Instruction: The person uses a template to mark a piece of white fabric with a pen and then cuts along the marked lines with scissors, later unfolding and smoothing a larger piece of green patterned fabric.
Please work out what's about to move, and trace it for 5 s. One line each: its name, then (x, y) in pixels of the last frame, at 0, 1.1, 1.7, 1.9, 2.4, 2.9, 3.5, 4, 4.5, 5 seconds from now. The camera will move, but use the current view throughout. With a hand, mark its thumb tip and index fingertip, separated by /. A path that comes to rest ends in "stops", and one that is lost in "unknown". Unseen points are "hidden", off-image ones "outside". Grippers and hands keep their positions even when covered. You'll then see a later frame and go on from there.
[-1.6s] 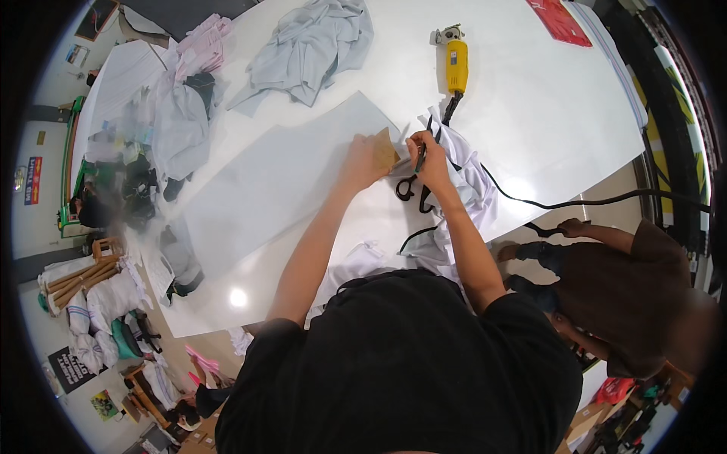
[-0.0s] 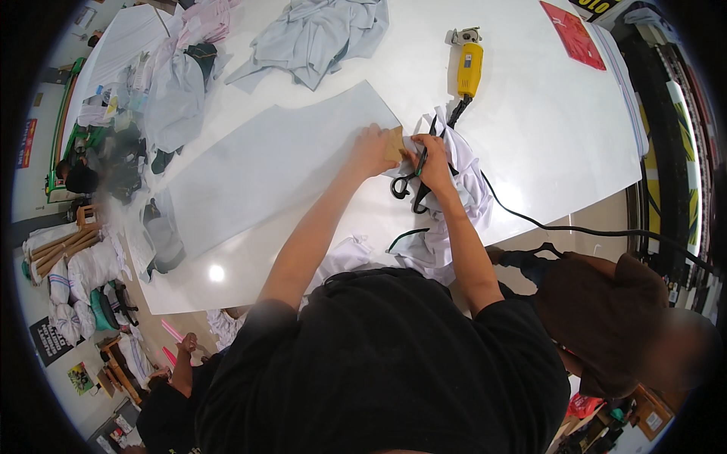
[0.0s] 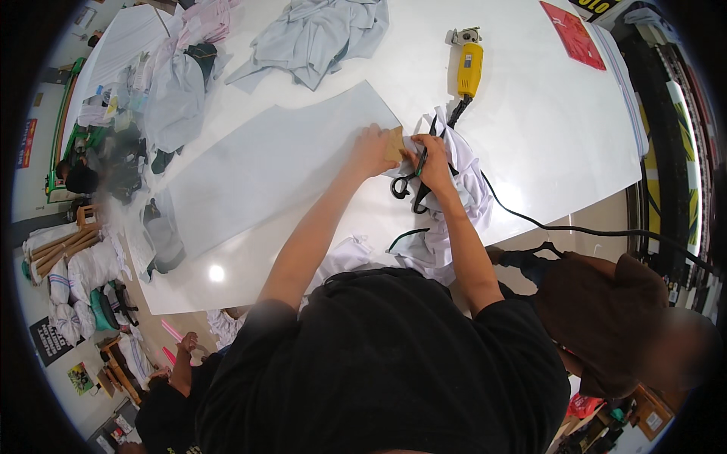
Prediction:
dark pen: (421, 161) (420, 161) (422, 160) (423, 160) (424, 160) (448, 131) (393, 127) (393, 132) (393, 133) (405, 113)
left hand: (394, 166)/(386, 132) (385, 156)/(378, 132) (381, 154)/(379, 141) (383, 155)/(379, 141) (399, 169)/(396, 150) (419, 187)/(407, 162) (425, 187)/(415, 160) (426, 188)/(418, 161) (426, 188)/(419, 160) (424, 187)/(413, 156)
right hand: (410, 152)/(416, 139) (407, 153)/(415, 139) (408, 152)/(415, 138) (409, 152)/(416, 138) (410, 153)/(416, 139) (429, 123)/(422, 115) (380, 148)/(384, 148) (382, 152)/(385, 150) (382, 153)/(386, 150) (388, 129)/(392, 129)

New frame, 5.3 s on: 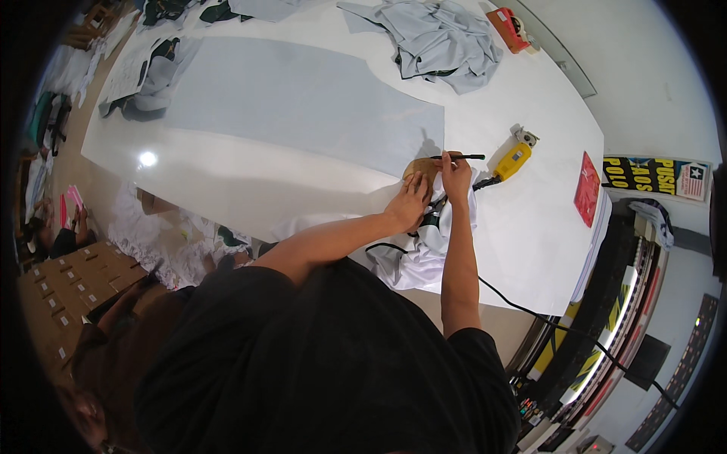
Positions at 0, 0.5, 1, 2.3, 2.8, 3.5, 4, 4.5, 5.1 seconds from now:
brown cardboard template: (419, 170) (421, 170) (425, 172) (426, 164) (375, 190) (364, 219) stops
dark pen: (459, 157) (467, 162) (478, 173) (451, 153) (451, 153) (451, 153) (455, 137) (378, 188) (325, 213)
black scissors: (435, 209) (435, 209) (435, 209) (442, 208) (454, 219) (436, 260) (441, 269) (413, 291) (408, 247)
left hand: (419, 215)/(429, 187) (419, 215)/(428, 187) (418, 215)/(429, 190) (416, 176)/(423, 153) (367, 206)/(370, 180) (398, 166)/(399, 153) (451, 149)/(445, 138) (364, 189)/(356, 183) (337, 183)/(336, 170)
right hand: (445, 153)/(443, 156) (454, 156)/(453, 159) (464, 171)/(461, 184) (404, 199)/(422, 206) (426, 213)/(426, 218) (417, 262)/(398, 265) (426, 260)/(407, 270) (402, 300)/(387, 303) (419, 253)/(401, 264)

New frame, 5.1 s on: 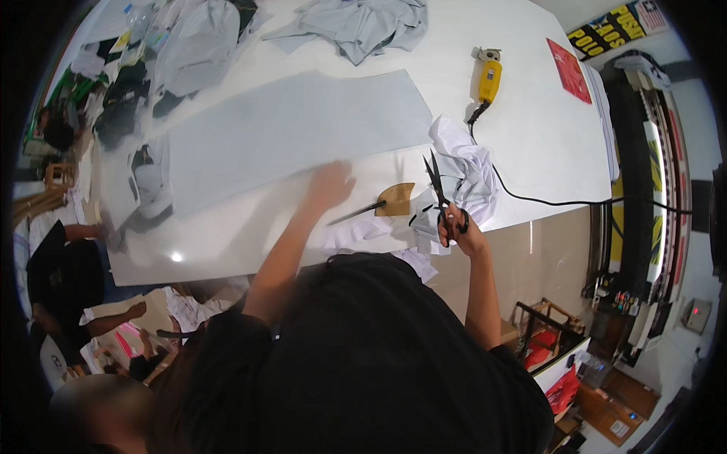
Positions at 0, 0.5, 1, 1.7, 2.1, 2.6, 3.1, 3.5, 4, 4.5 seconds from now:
black scissors: (442, 201) (425, 187) (419, 182) (419, 182) (418, 182) (415, 184) (413, 179) (410, 176) (407, 177) (403, 176)
left hand: (354, 182)/(347, 172) (352, 154)/(331, 117) (347, 159)/(327, 121) unknown
right hand: (455, 204)/(445, 222) (424, 191)/(423, 202) (416, 185)/(419, 197) (415, 186)/(418, 197) (413, 187)/(417, 197) (409, 188)/(413, 199) (409, 182)/(409, 194) (406, 177)/(408, 190) (401, 178)/(404, 193) (397, 175)/(397, 191)

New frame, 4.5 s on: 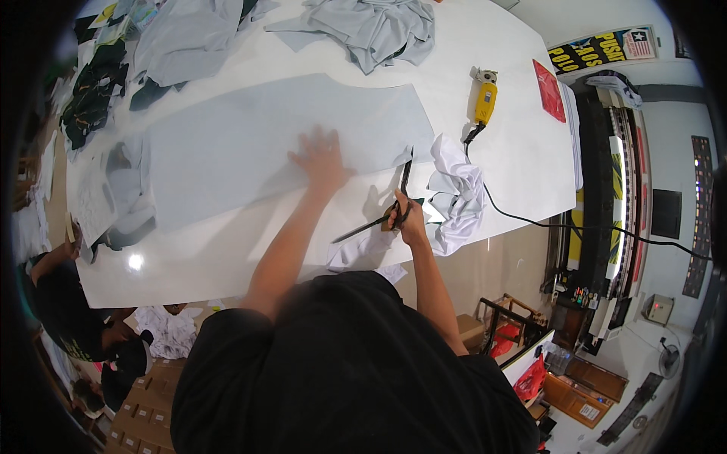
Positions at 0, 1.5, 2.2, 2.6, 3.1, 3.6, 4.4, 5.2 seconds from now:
black scissors: (403, 191) (394, 167) (393, 158) (392, 154) (394, 146) (396, 142) (399, 139) (426, 199)
right hand: (399, 191)/(396, 204) (390, 160)/(382, 177) (392, 148)/(381, 165) (391, 145)/(377, 161) (395, 134)/(380, 149) (399, 130)/(382, 144) (403, 128)/(387, 140) (426, 194)/(417, 208)

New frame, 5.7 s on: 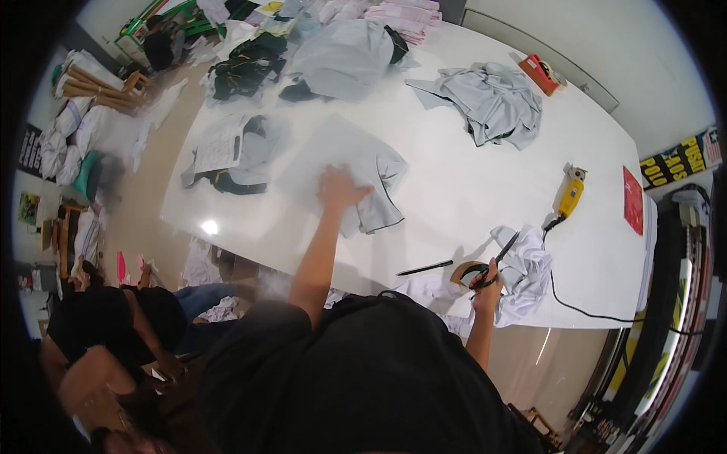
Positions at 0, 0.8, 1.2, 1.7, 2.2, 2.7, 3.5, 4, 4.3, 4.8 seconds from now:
black scissors: (494, 263) (497, 260) (499, 223) stops
long pale grey fabric panel: (343, 176) (487, 100) stops
small green and grey fabric piece: hidden hidden hidden hidden (230, 78) (234, 75) (267, 16) (273, 161) stops
small green and grey fabric piece: hidden hidden hidden hidden hidden hidden hidden (230, 86) (240, 83) (193, 21)
left hand: (364, 188)/(341, 166) (444, 83)/(430, 66) (361, 228)/(352, 217) (350, 192)/(341, 178) (336, 119)/(330, 113) (253, 71)/(246, 67) (269, 22)/(271, 27) (270, 100)/(262, 96) (256, 87)/(242, 82) (185, 20)/(188, 28)
right hand: (495, 260)/(485, 272) (489, 258)/(483, 270) (486, 236)/(502, 240) (494, 244)/(508, 240) (443, 225)/(450, 221) (389, 195)/(401, 186) (363, 156)/(372, 147) (356, 192)/(362, 180) stops

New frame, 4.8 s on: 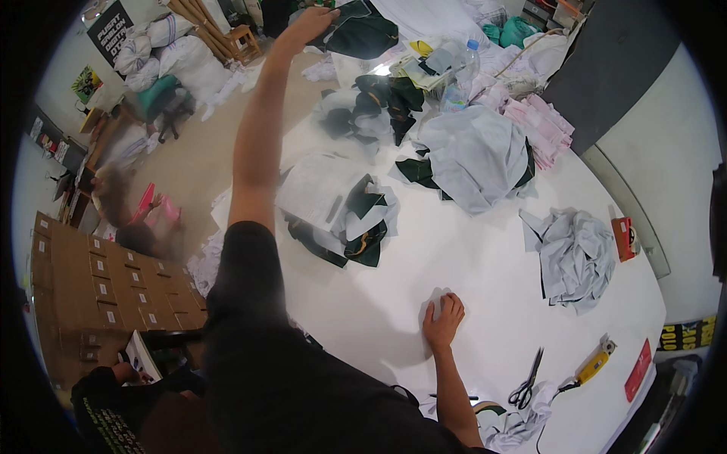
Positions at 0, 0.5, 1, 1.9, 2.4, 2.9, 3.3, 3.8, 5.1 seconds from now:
small green and grey fabric piece: (359, 31) (368, 171) (368, 171) hidden hidden hidden hidden hidden hidden
small grey-backed fabric piece: (366, 113) (368, 115) (360, 150) (356, 167) stops
large green fabric with blue logo: (390, 100) (390, 100) (390, 100) (392, 38) (458, 110) (540, 216) (526, 224) (512, 146) (479, 163)
green fabric panel with grey back: hidden hidden hidden (389, 100) (389, 100) (389, 100) (389, 100) (389, 100) (409, 52)
left hand: (341, 17)/(338, 26) (365, 131)/(355, 107) (355, 145)/(354, 143) outside unknown
right hand: (432, 306)/(443, 298) (431, 307)/(441, 299) (429, 310)/(440, 301) (432, 303)/(443, 297) (455, 177)/(472, 147) (698, 189)/(689, 173) (636, 205)/(628, 179) (589, 71)/(591, 48) (468, 215)/(484, 202)

